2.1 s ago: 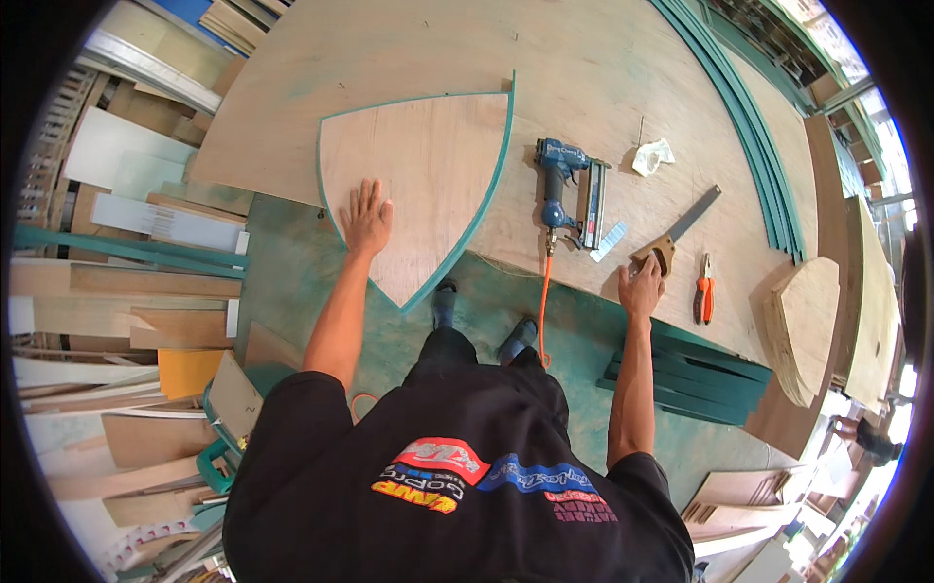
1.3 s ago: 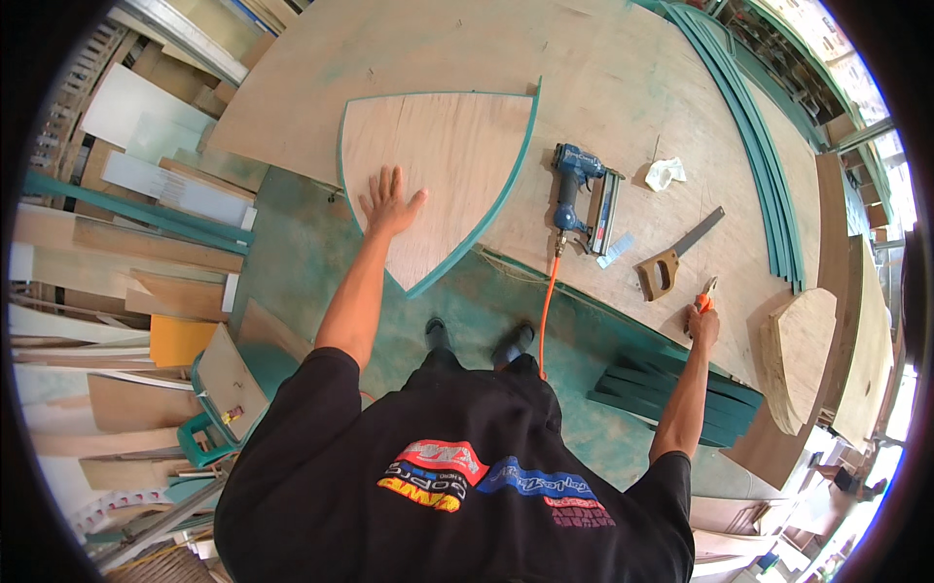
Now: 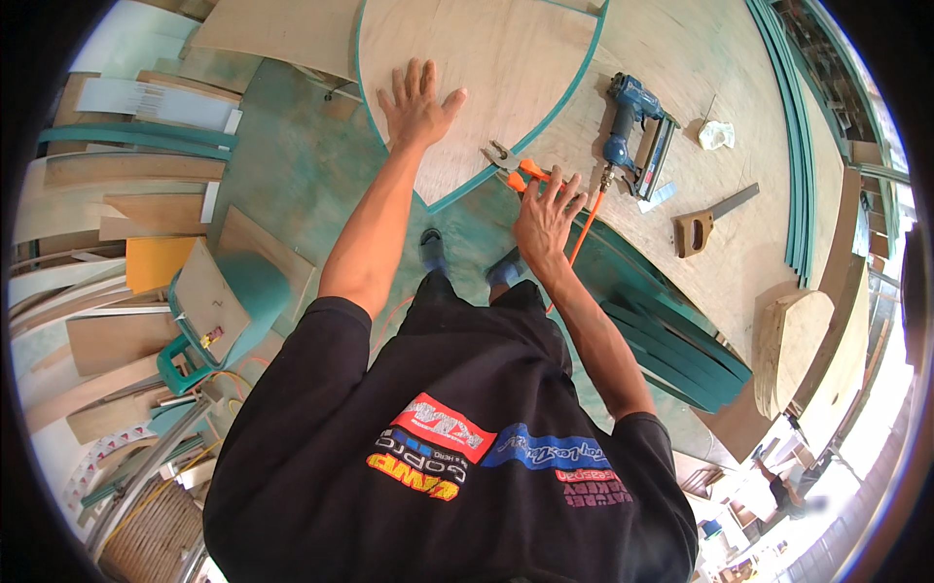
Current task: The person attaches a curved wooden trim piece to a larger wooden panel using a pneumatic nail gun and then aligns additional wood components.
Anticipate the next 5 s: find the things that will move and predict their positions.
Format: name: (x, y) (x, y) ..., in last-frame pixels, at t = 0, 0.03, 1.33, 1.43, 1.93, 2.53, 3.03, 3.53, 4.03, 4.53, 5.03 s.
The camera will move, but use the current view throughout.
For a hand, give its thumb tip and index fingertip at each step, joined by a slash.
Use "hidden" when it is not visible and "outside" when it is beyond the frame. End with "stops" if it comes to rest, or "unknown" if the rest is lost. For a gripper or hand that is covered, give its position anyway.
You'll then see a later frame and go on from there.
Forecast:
orange-handled pliers: (515, 171) (515, 171) (517, 169) (515, 169) (517, 124) (515, 167) (514, 167) (515, 166) (541, 142) (519, 167) (523, 158)
right hand: (534, 199)/(538, 187) (534, 198)/(537, 186) (540, 213)/(538, 202) (539, 212)/(539, 203) (546, 178)/(534, 169) (541, 207)/(538, 183) (535, 206)/(540, 169) (541, 210)/(541, 175) (555, 192)/(549, 171) (536, 208)/(545, 176) (529, 199)/(547, 168)

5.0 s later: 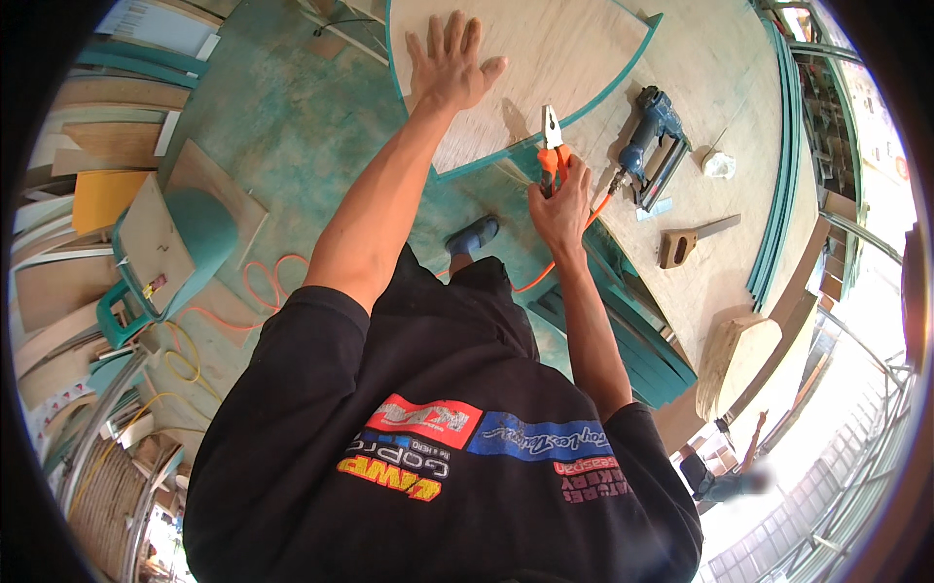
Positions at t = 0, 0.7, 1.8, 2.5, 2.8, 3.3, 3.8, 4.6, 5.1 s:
orange-handled pliers: (552, 147) (538, 145) (540, 165) (565, 160) (544, 169) (553, 166) stops
right hand: (539, 186)/(565, 159) (543, 178)/(563, 150) (551, 200)/(561, 158) (561, 195)/(575, 155) (553, 202)/(565, 161) (551, 199)/(564, 160) (561, 201)/(557, 154) stops

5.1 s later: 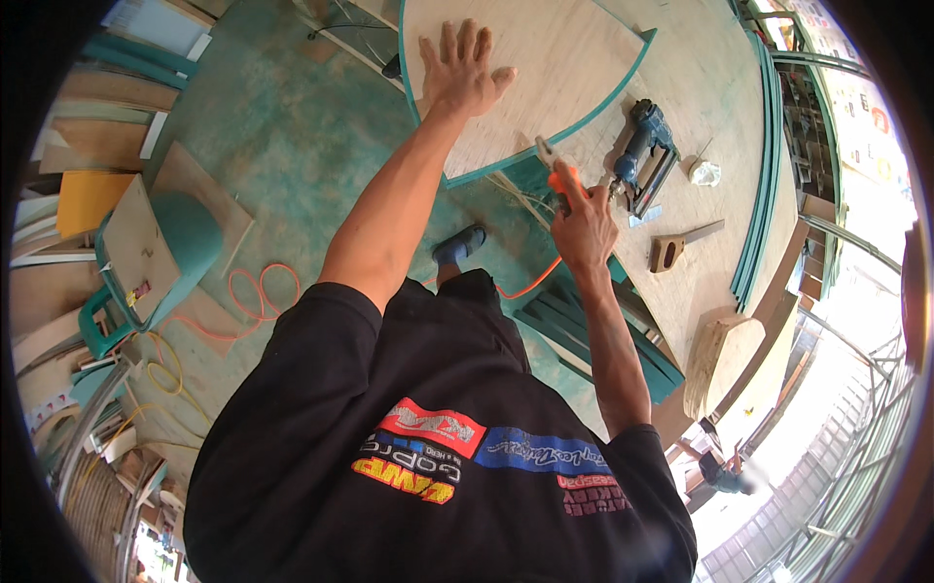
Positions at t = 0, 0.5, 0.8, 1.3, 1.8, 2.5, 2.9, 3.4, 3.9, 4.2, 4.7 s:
orange-handled pliers: (558, 169) (556, 175) (590, 207) (666, 271) (609, 235) (537, 162) (531, 165) (533, 169) (533, 169) (533, 168) (541, 165)
left hand: (507, 66)/(486, 25) (509, 67)/(486, 25) (514, 96)/(490, 45) (510, 131)/(490, 73) (501, 124)/(484, 73) (502, 139)/(488, 75) (510, 144)/(491, 78) (512, 148)/(492, 79) (513, 149)/(490, 78) (515, 148)/(491, 79) (508, 125)/(490, 78)
right hand: (565, 209)/(561, 164) (569, 207)/(565, 162) (583, 234)/(601, 199) (648, 273)/(664, 269) (595, 260)/(597, 255) (547, 197)/(548, 182) (539, 204)/(540, 189) (536, 202)/(544, 192) (541, 201)/(546, 192) (538, 204)/(542, 196) (550, 199)/(547, 186)

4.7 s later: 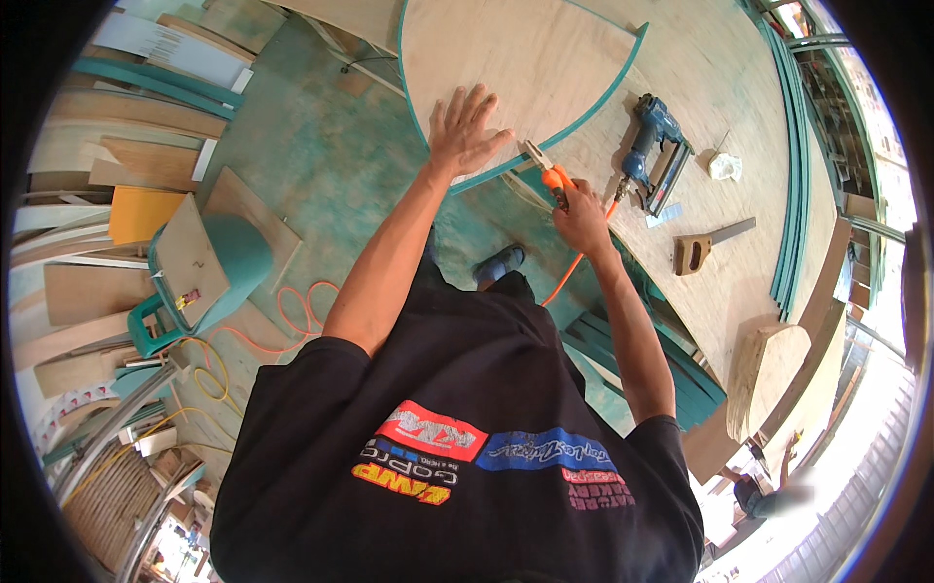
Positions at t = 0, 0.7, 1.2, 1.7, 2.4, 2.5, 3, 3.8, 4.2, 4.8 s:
orange-handled pliers: (549, 172) (542, 177) (544, 173) (541, 175) (539, 173) (538, 175) (538, 173) (547, 175) (528, 166) (527, 163)
left hand: (511, 136)/(491, 94) (521, 165)/(493, 95) (515, 169)/(491, 95) (513, 139)/(492, 92) (515, 159)/(493, 94) (515, 158)/(493, 93) (517, 156)/(492, 92) (509, 133)/(491, 92) (515, 141)/(492, 92) (517, 134)/(493, 90)
right hand: (560, 205)/(557, 193) (547, 215)/(549, 211) (557, 210)/(562, 199) (546, 213)/(549, 205) (547, 209)/(553, 200) (544, 209)/(552, 201) (544, 205)/(560, 182) (542, 205)/(561, 172) (531, 197)/(549, 160) (530, 190)/(550, 162)

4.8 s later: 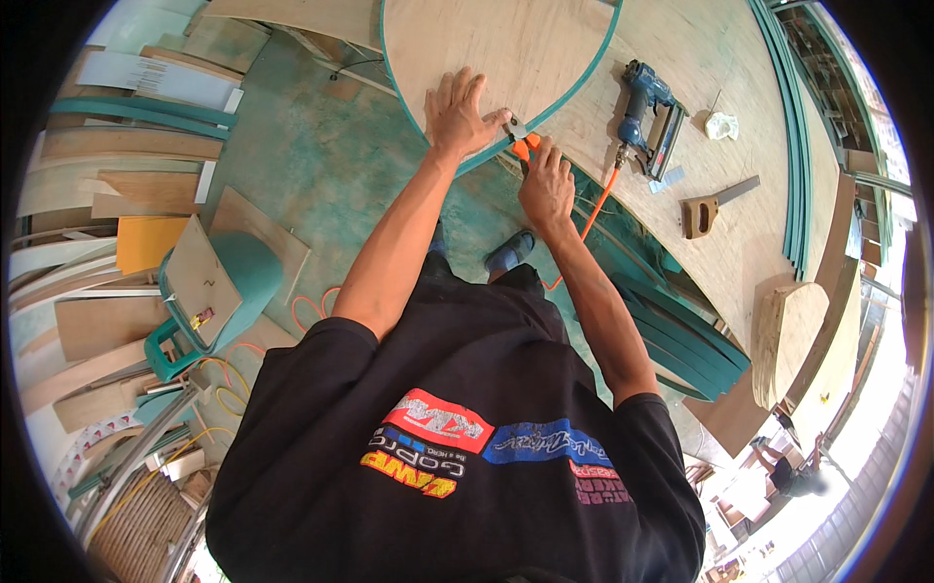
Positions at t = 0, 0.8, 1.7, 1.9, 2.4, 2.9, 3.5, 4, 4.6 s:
right hand: (529, 168)/(545, 138) (533, 170)/(552, 131) (535, 178)/(543, 145) (544, 176)/(555, 139) (528, 180)/(546, 131) (537, 174)/(542, 161) (535, 176)/(540, 159) (527, 179)/(542, 151) (531, 172)/(554, 132)

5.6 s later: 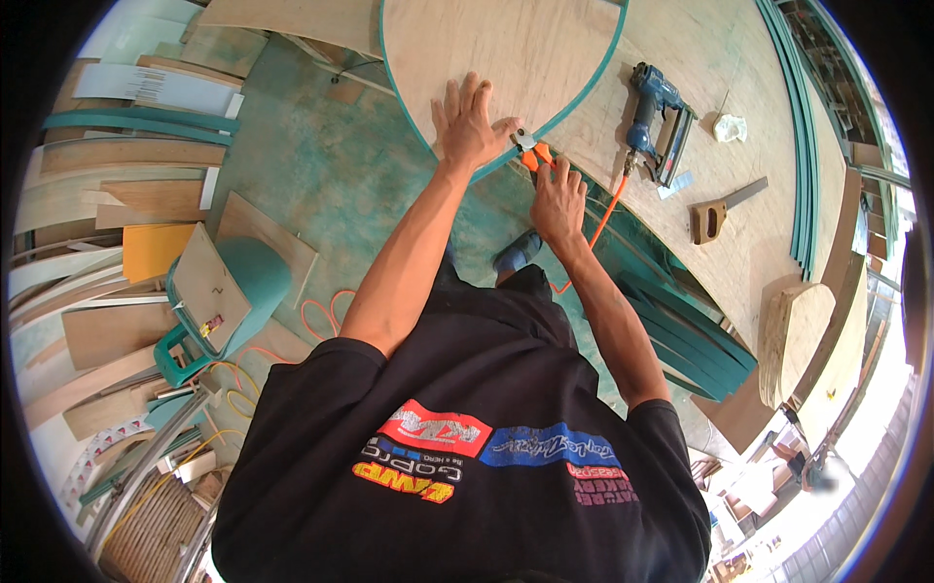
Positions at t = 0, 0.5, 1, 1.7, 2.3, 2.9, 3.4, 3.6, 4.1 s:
orange-handled pliers: (531, 150) (530, 154) (554, 153) (532, 152) (531, 149) (534, 153) (538, 152) (545, 156) (534, 151)
left hand: (520, 121)/(485, 82) (521, 120)/(487, 82) (507, 106)/(486, 83) (517, 122)/(485, 83) stops
right hand: (545, 186)/(547, 170) (535, 189)/(548, 147) (553, 186)/(563, 147) (534, 185)/(555, 151) (539, 182)/(557, 149) (546, 183)/(553, 151) (551, 183)/(555, 148) (551, 189)/(550, 158) (543, 187)/(564, 142)

